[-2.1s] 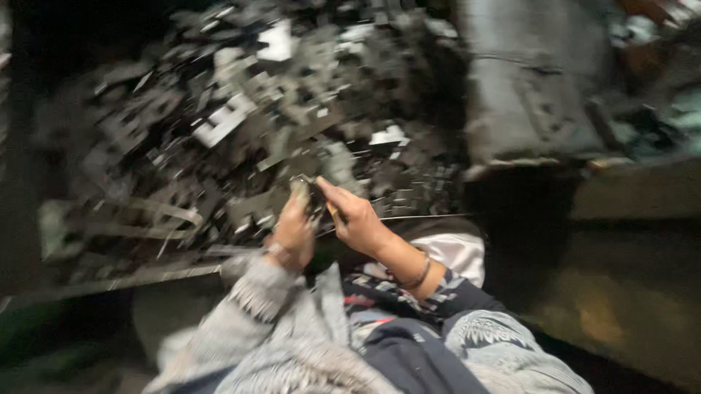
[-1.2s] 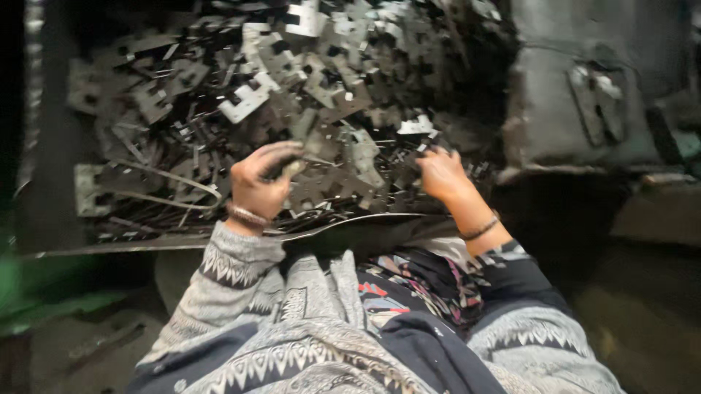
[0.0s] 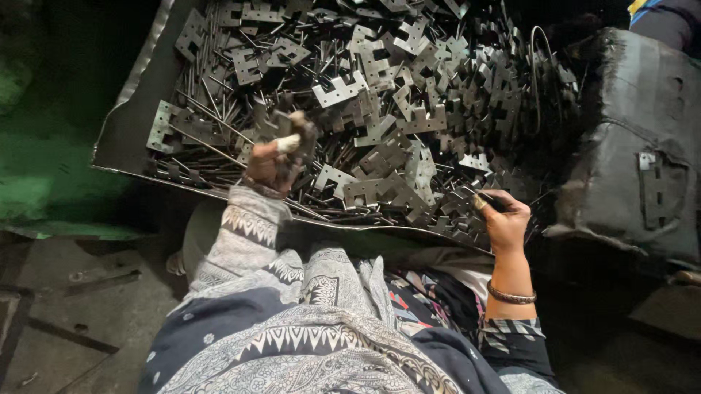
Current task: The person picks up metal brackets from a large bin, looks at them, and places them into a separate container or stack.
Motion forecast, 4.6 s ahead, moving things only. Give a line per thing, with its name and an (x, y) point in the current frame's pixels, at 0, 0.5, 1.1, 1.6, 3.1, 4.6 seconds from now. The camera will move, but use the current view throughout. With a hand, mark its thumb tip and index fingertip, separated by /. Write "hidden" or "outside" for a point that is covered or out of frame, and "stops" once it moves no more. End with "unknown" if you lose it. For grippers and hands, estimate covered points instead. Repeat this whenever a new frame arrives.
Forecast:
notched metal hinge plate: (296, 140) (289, 144) (283, 147) (378, 205) hidden hidden
notched metal hinge plate: (473, 195) (486, 198) (450, 194) (384, 209) hidden hidden
left hand: (290, 129)/(284, 97) (329, 156)/(326, 155) (271, 132)/(280, 141) (386, 181)/(395, 188) (295, 147)/(293, 123) (284, 163)/(294, 127)
right hand: (476, 199)/(479, 193) (483, 200)/(487, 192) (453, 190)/(453, 179) (387, 216)/(390, 181) (505, 186)/(516, 176) (412, 139)/(414, 122)

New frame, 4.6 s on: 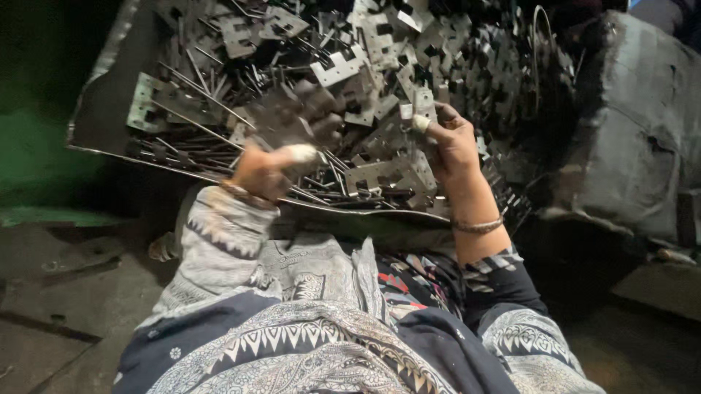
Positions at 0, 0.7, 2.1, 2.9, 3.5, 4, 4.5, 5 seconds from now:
notched metal hinge plate: (290, 118) (658, 142) (664, 169) hidden hidden hidden hidden hidden
notched metal hinge plate: (423, 113) (662, 145) (670, 172) hidden hidden hidden hidden hidden
notched metal hinge plate: hidden hidden (378, 130) (365, 152) (647, 131) (653, 161) stops
notched metal hinge plate: hidden hidden (477, 186) (466, 167) (649, 134) (658, 164) stops
notched metal hinge plate: hidden hidden hidden hidden hidden hidden (383, 140) (362, 179)
left hand: (283, 141)/(295, 103) (348, 195)/(347, 176) (379, 163)/(388, 132) (370, 158)/(380, 157) (363, 173)/(371, 156) (369, 148)/(372, 140) (370, 154)/(374, 143) (369, 185)/(366, 181)
right hand: (419, 121)/(422, 104) (650, 163)/(680, 148) (487, 199)/(486, 188) (455, 185)/(462, 170) (633, 163)/(661, 137) (496, 204)/(485, 190) (499, 204)/(488, 193) (506, 185)/(513, 175)

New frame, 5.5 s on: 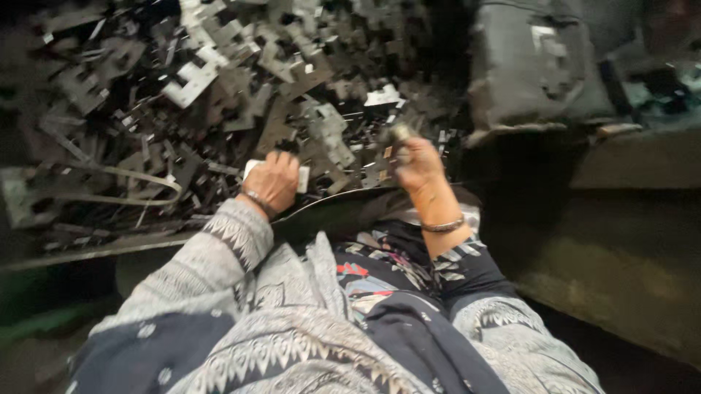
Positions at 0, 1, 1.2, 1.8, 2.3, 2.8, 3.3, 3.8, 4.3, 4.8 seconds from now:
notched metal hinge plate: (276, 175) (554, 40) (540, 58) (570, 77) hidden hidden hidden hidden hidden hidden
notched metal hinge plate: (396, 148) (558, 42) (545, 60) (575, 79) hidden hidden hidden hidden hidden hidden
notched metal hinge plate: hidden hidden hidden (263, 133) (321, 151) (272, 148) (322, 171) (560, 54) (546, 64) hidden
notched metal hinge plate: hidden hidden hidden hidden (444, 123) (378, 135) (330, 170) (568, 56) (553, 66) hidden
shiny notched metal hinge plate: hidden hidden hidden hidden (384, 123) (384, 123) (384, 123) (384, 123) (374, 123) (408, 103)
left hand: (289, 177)/(289, 171) (298, 163)/(295, 151) (295, 161)/(294, 149) (249, 132)/(259, 125) (303, 166)/(315, 134) (291, 142)/(293, 129) (310, 159)/(344, 158) (296, 136)/(259, 106) (266, 136)/(249, 114) (211, 126)/(207, 88)
right hand: (398, 132)/(396, 130) (563, 66)/(587, 25) (529, 93)/(558, 44) (410, 134)/(409, 120) (476, 119)/(452, 123) (387, 150)/(385, 120) (354, 203)/(323, 182) (538, 61)/(576, 44) (383, 142)/(373, 110) (423, 116)/(417, 98)

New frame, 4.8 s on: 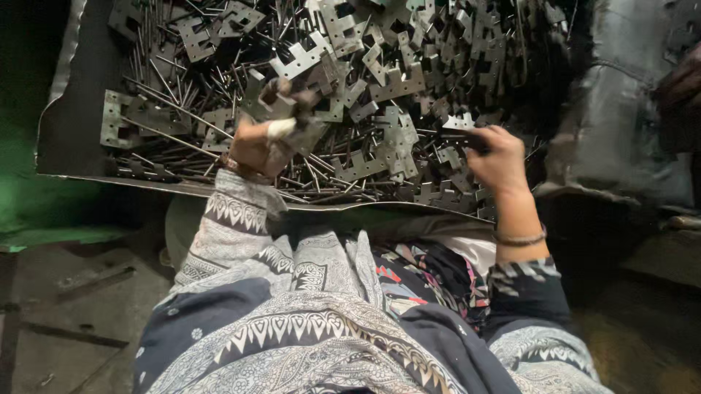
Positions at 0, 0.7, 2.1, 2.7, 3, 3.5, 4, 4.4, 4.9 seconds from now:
notched metal hinge plate: (283, 113) (337, 98) (637, 129) hidden hidden hidden hidden hidden hidden
shiny notched metal hinge plate: (464, 136) (481, 148) (644, 132) hidden hidden hidden hidden hidden hidden
notched metal hinge plate: hidden hidden (350, 148) (337, 133) (350, 144) (378, 173) (672, 105) (625, 129) (625, 129)
notched metal hinge plate: hidden hidden hidden (440, 155) (483, 165) (386, 171) (677, 108) (634, 132) (634, 132)
notched metal hinge plate: hidden hidden hidden hidden hidden hidden hidden (400, 129) (356, 142)
left hand: (288, 129)/(291, 96) (359, 98)/(359, 85) (345, 158)/(355, 142) (338, 129)/(338, 106) (353, 145)/(356, 143) (372, 164)/(384, 159) (348, 133)/(348, 118) (376, 143)/(383, 133) (347, 143)/(347, 140)
right hand: (472, 151)/(470, 134) (487, 163)/(494, 139) (375, 160)/(386, 105) (441, 159)/(448, 147) (492, 170)/(505, 162) (390, 186)/(404, 141) (663, 133)/outside (455, 165)/(440, 139) (466, 158)/(473, 147)

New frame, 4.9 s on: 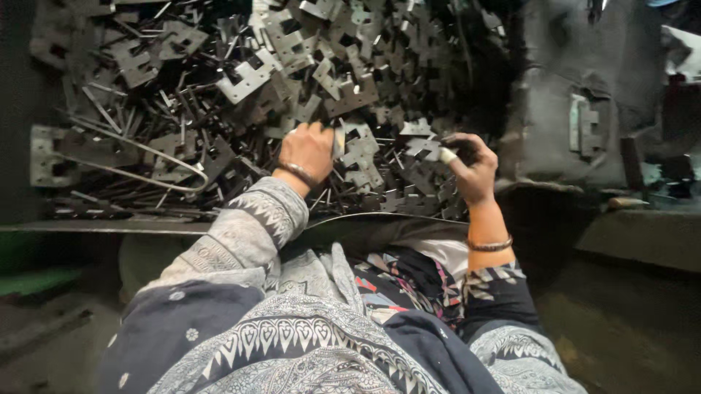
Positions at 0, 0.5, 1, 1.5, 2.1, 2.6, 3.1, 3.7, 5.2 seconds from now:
notched metal hinge plate: (335, 142) (313, 127) (318, 150) (348, 176) (347, 177) (612, 92) (586, 104) (586, 104) hidden
notched metal hinge plate: (447, 146) (436, 158) (409, 152) (402, 150) (353, 179) (619, 95) (593, 106) (593, 106) hidden
notched metal hinge plate: hidden hidden hidden hidden hidden hidden (304, 138) (301, 135) outside
left hand: (325, 145)/(325, 141) (312, 127)/(313, 126) (318, 156)/(317, 141) (346, 179)/(348, 174) (348, 138)/(373, 144) (310, 111)/(304, 100) (281, 128)/(288, 118) (280, 114)/(282, 112) (269, 152)/(255, 132)
right hand: (443, 155)/(448, 144) (439, 177)/(444, 153) (420, 171)/(418, 151) (421, 170)/(421, 149) (367, 188)/(363, 156) (581, 116)/(613, 85) (445, 132)/(453, 106) (324, 142)/(320, 122) outside

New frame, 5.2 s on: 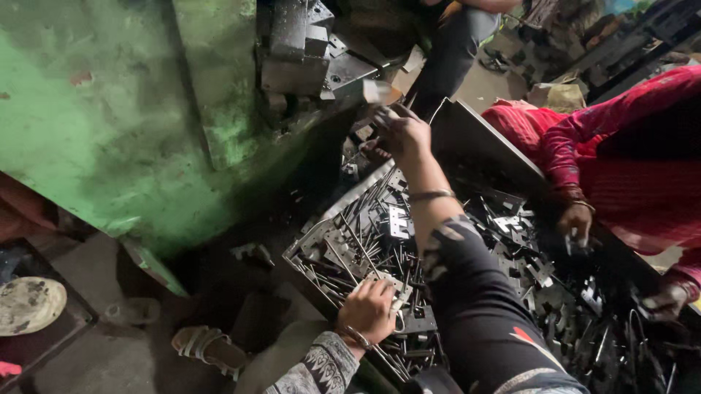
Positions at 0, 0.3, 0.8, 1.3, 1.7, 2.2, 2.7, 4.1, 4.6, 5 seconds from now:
notched metal hinge plate: hidden hidden hidden hidden hidden (420, 252) (418, 285) outside hidden hidden
notched metal hinge plate: hidden hidden hidden hidden hidden (509, 315) (515, 327) outside hidden hidden
notched metal hinge plate: hidden hidden hidden hidden hidden hidden hidden (405, 267) (419, 298) (413, 287)
notched metal hinge plate: hidden hidden hidden hidden hidden hidden hidden hidden (436, 316) (489, 312)
left hand: (392, 305)/(390, 286) (378, 299)/(376, 287) (359, 240)/(349, 229) (362, 274)/(354, 251) (371, 258)/(361, 239) (440, 266)/(442, 255) (425, 290)/(426, 283) (422, 268)/(422, 265) (408, 308)/(408, 296) (423, 285)/(431, 281)
right hand: (393, 124)/(392, 104) (375, 186)/(366, 172) (450, 298)/(440, 277) (474, 340)/(479, 327) (436, 335)/(453, 288) (510, 333)/(509, 320) (501, 347)/(516, 334) (461, 341)/(436, 314) (446, 341)/(435, 309) (484, 327)/(497, 308)

